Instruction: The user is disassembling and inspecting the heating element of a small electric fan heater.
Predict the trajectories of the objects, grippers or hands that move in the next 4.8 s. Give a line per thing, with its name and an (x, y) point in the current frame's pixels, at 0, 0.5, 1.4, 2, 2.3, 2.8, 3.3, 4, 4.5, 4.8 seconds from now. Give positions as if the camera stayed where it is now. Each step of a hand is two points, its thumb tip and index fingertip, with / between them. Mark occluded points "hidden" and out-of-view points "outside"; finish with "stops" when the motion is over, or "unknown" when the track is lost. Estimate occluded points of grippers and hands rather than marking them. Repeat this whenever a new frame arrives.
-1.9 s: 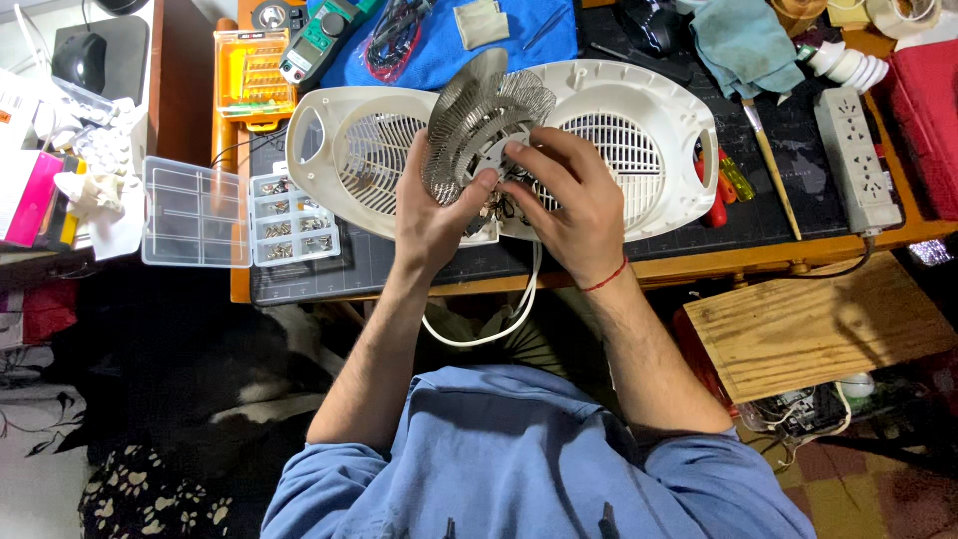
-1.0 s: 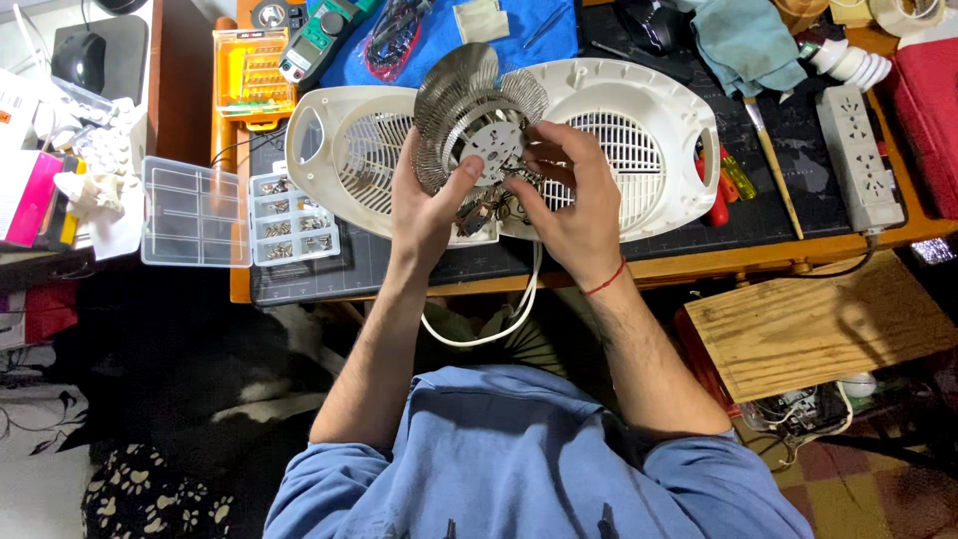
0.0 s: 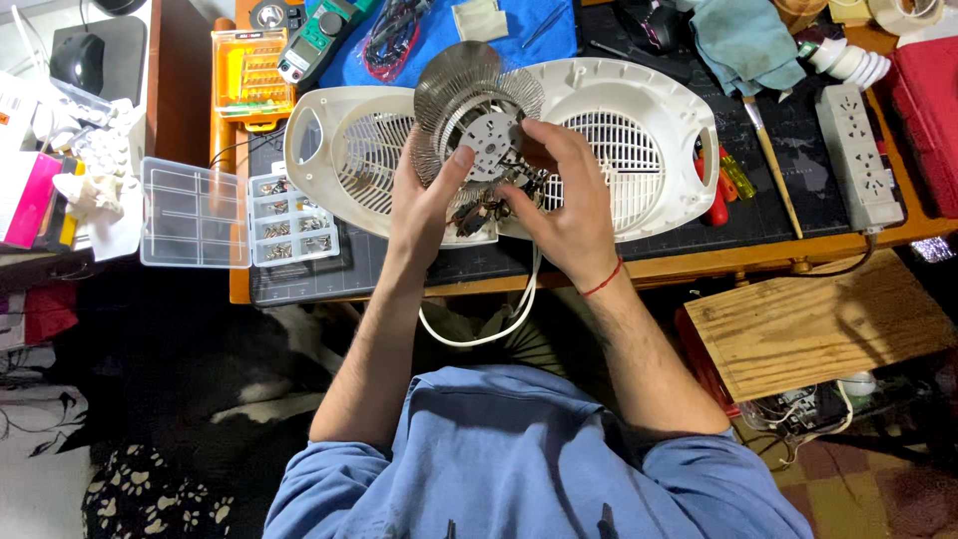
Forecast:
round metal heating element with fan blades: (477, 130) (485, 129) (487, 135) (487, 139) (491, 138) (508, 133) (506, 137) (533, 133) (525, 142) (523, 146)
left hand: (465, 155)/(434, 115) (427, 147)/(427, 125) (464, 158)/(455, 114) (452, 135)/(457, 102) (455, 130)/(461, 102) (460, 135)/(466, 105) (465, 127)/(463, 105) (490, 138)/(487, 106) (496, 174)/(480, 77) (497, 182)/(487, 69)
right hand: (502, 181)/(532, 120) (492, 178)/(523, 113) (490, 187)/(563, 101) (509, 169)/(533, 130) (490, 185)/(533, 119) (510, 179)/(560, 123) (511, 185)/(550, 123) (546, 184)/(570, 112) (540, 190)/(564, 121) (544, 195)/(561, 125)

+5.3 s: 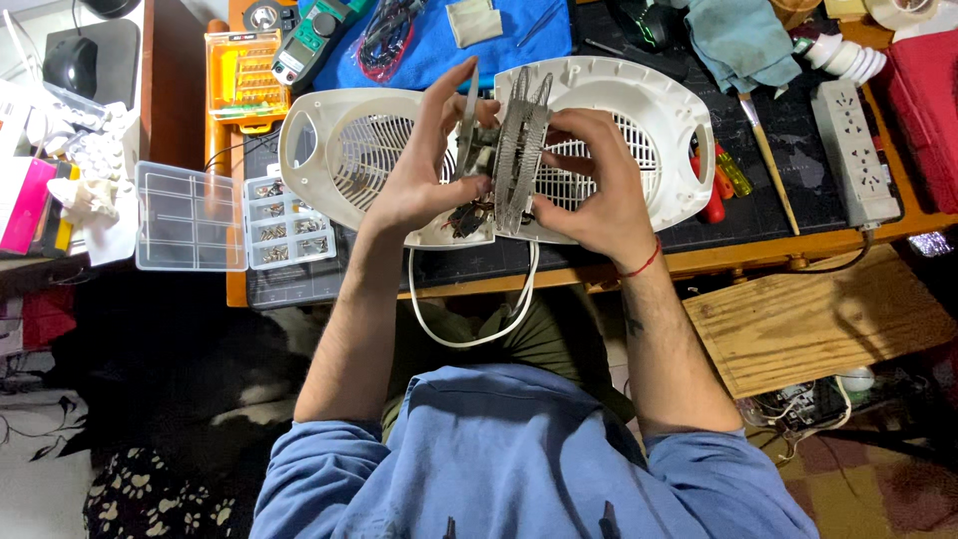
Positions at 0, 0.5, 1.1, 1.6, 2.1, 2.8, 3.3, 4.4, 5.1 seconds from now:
round metal heating element with fan blades: (512, 145) (496, 148) (471, 154) (465, 158) (465, 157) (482, 153) (478, 158) (460, 165) (492, 176)
left hand: (486, 181)/(472, 64) (477, 160)/(455, 45) (451, 139)/(471, 156) (444, 144)/(467, 116) (447, 137)/(470, 114) (452, 158)/(479, 77) (454, 157)/(473, 84) (444, 169)/(472, 110) (459, 198)/(468, 113)
right hand: (535, 191)/(549, 122) (516, 191)/(539, 126) (479, 196)/(496, 122) (482, 198)/(484, 130) (483, 199)/(487, 133) (496, 196)/(526, 120) (490, 195)/(526, 138) (482, 209)/(497, 154) (502, 233)/(531, 166)

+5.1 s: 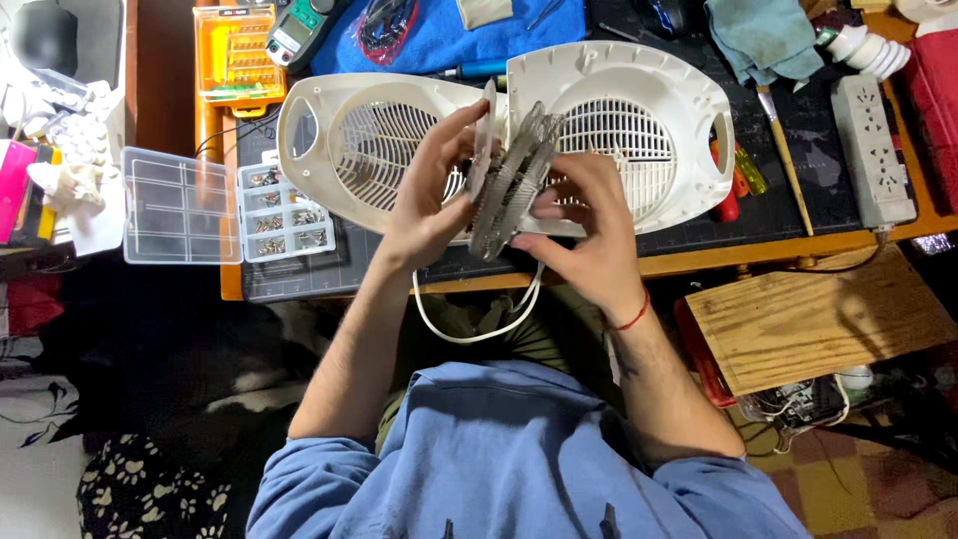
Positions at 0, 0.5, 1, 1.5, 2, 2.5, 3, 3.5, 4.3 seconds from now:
round metal heating element with fan blades: (506, 175) (505, 164) (498, 163) (486, 159) (482, 153) (477, 152) (463, 157) stops
left hand: (473, 201)/(481, 106) (471, 177)/(478, 86) (462, 169)/(467, 85) (456, 174)/(484, 96) (455, 172)/(484, 85) (461, 158)/(484, 116) (446, 161)/(465, 116) (440, 157)/(452, 116) (439, 173)/(457, 119)
right hand: (515, 234)/(547, 164) (511, 218)/(541, 148) (504, 217)/(541, 152) (494, 216)/(528, 147) (489, 208)/(528, 145) (476, 197)/(518, 137) (455, 202)/(489, 142) (444, 195)/(494, 135) (451, 191)/(504, 132)

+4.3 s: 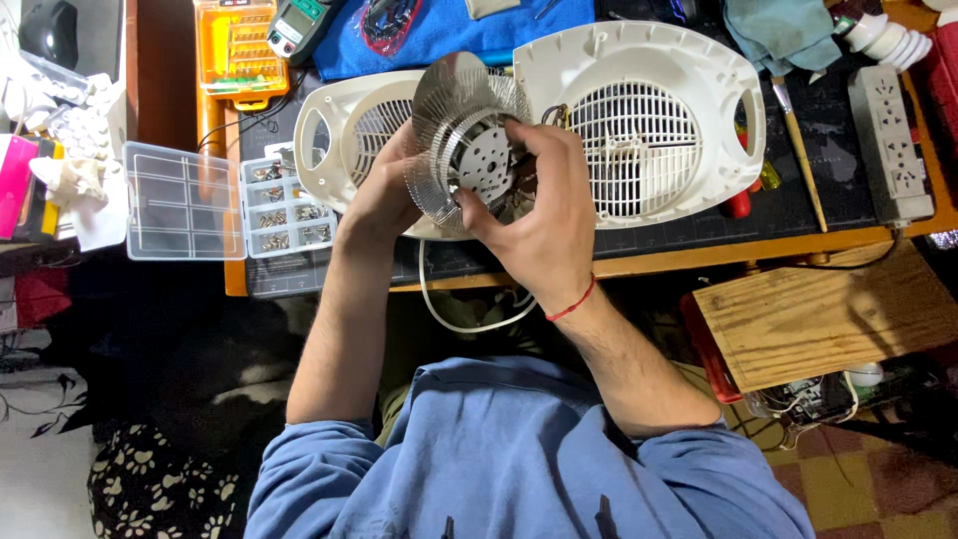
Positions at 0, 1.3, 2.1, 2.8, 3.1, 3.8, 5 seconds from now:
left hand: (445, 168)/(464, 112) (447, 169)/(461, 113) (448, 162)/(475, 119) (459, 162)/(474, 131) (455, 153)/(478, 121) (451, 160)/(467, 113) (458, 147)/(472, 105)
right hand: (459, 188)/(514, 127) (464, 195)/(511, 136) (482, 199)/(508, 124) (501, 186)/(511, 114) stops

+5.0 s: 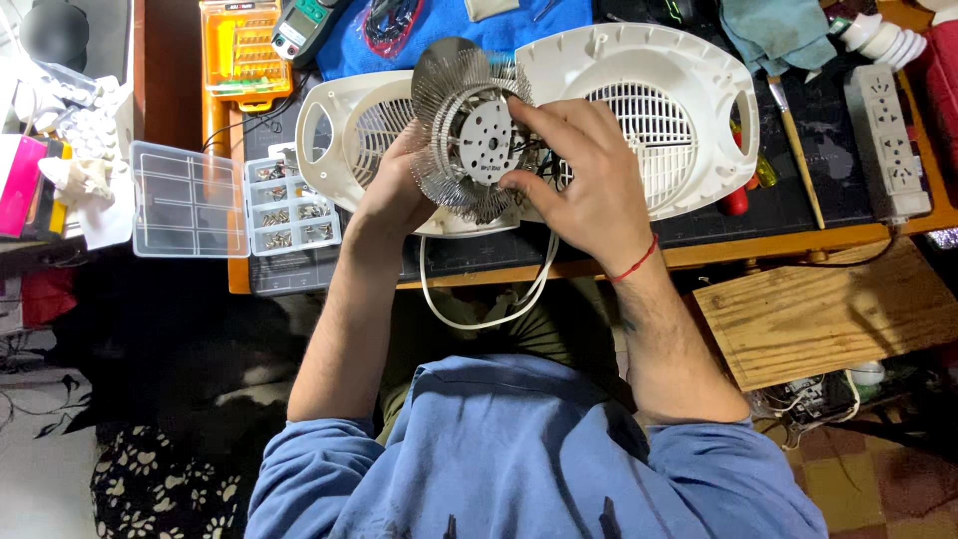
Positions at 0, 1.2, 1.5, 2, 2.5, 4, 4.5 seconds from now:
left hand: (461, 144)/(474, 103) (470, 145)/(478, 113) (467, 151)/(476, 117) (456, 142)/(472, 106) (464, 158)/(491, 111) (453, 139)/(469, 106) (469, 134)/(487, 104)
right hand: (498, 178)/(514, 106) (485, 180)/(524, 114) (488, 177)/(522, 105) (488, 182)/(523, 114) (486, 180)/(523, 111) (498, 181)/(536, 131) (505, 184)/(550, 119)

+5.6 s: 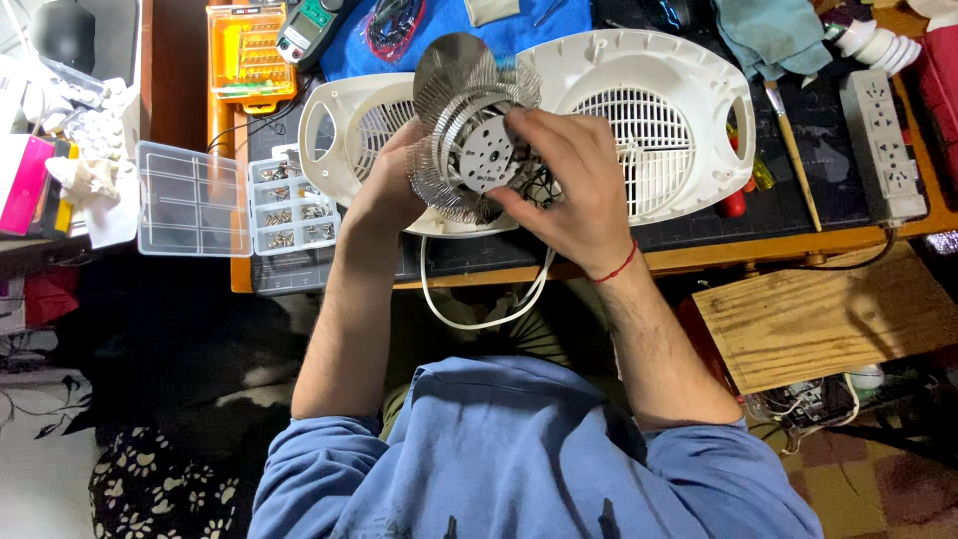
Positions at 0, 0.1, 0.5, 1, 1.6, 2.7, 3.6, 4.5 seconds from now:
left hand: (449, 141)/(462, 109) (448, 144)/(462, 108) (441, 141)/(454, 118) (448, 133)/(462, 122) (453, 135)/(473, 119) (461, 144)/(481, 124) (456, 137)/(468, 123) (445, 137)/(464, 109)
right hand: (488, 182)/(505, 118) (489, 181)/(509, 115) (488, 175)/(510, 116) (491, 180)/(500, 127) (493, 185)/(503, 117) (497, 183)/(508, 130) (493, 184)/(505, 145) (496, 181)/(516, 114)

